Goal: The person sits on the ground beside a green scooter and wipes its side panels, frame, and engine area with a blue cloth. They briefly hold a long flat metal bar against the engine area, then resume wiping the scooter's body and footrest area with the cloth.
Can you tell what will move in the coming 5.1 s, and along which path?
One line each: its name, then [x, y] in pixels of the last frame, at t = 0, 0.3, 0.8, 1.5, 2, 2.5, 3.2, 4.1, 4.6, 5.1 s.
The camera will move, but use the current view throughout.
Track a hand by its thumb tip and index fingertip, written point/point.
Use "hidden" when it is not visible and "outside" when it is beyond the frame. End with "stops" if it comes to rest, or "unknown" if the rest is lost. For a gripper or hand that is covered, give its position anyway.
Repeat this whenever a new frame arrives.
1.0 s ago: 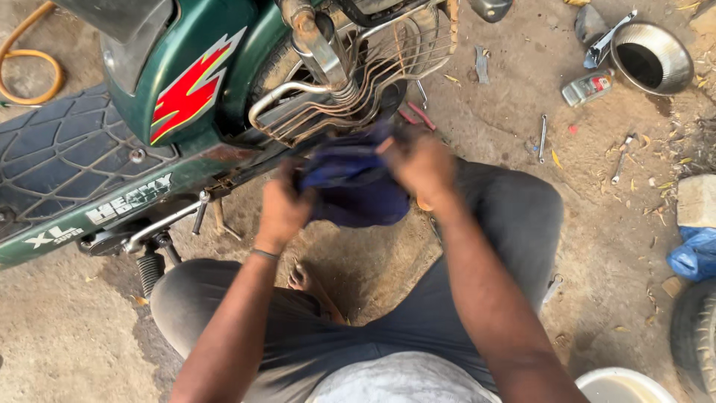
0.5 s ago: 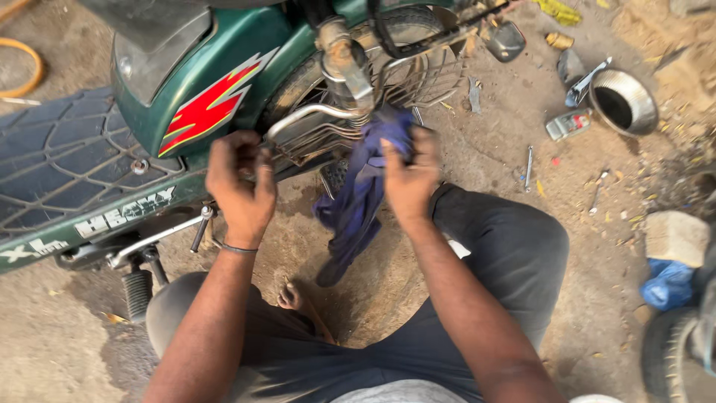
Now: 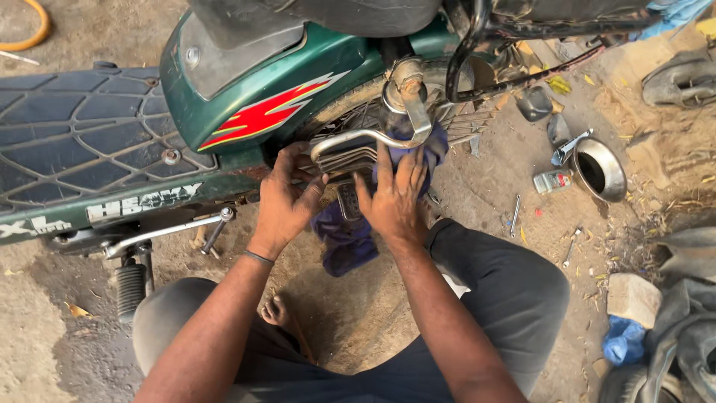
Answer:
dark blue cloth: [356, 224] [367, 229] [335, 233] [349, 241] stops
left hand: [322, 179]/[307, 146] [305, 163]/[304, 156] [278, 175]/[278, 178] [353, 204]/[355, 168] [333, 195]/[332, 170] [318, 182]/[318, 172] [321, 182]/[313, 166] stops
right hand: [358, 178]/[386, 138] [392, 172]/[407, 147] [346, 224]/[345, 212] [352, 209]/[360, 192] [372, 200]/[373, 186] stops

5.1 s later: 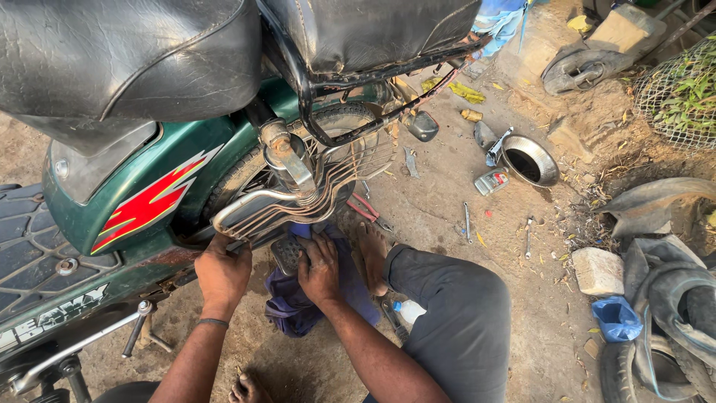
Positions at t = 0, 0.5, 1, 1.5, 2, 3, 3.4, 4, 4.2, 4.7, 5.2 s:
dark blue cloth: [296, 298] [300, 298] [298, 299] [298, 298] [298, 299] [309, 295] [304, 294] [304, 299] [306, 301] [309, 300] [311, 299]
right hand: [304, 252]/[302, 239] [303, 254]/[303, 240] [303, 253]/[301, 238] [303, 253]/[302, 239] [303, 253]/[302, 239] [338, 228]/[342, 218] [310, 224]/[315, 199] [317, 234]/[326, 211] [318, 234]/[328, 211] [309, 229]/[325, 200] [319, 223]/[330, 204]

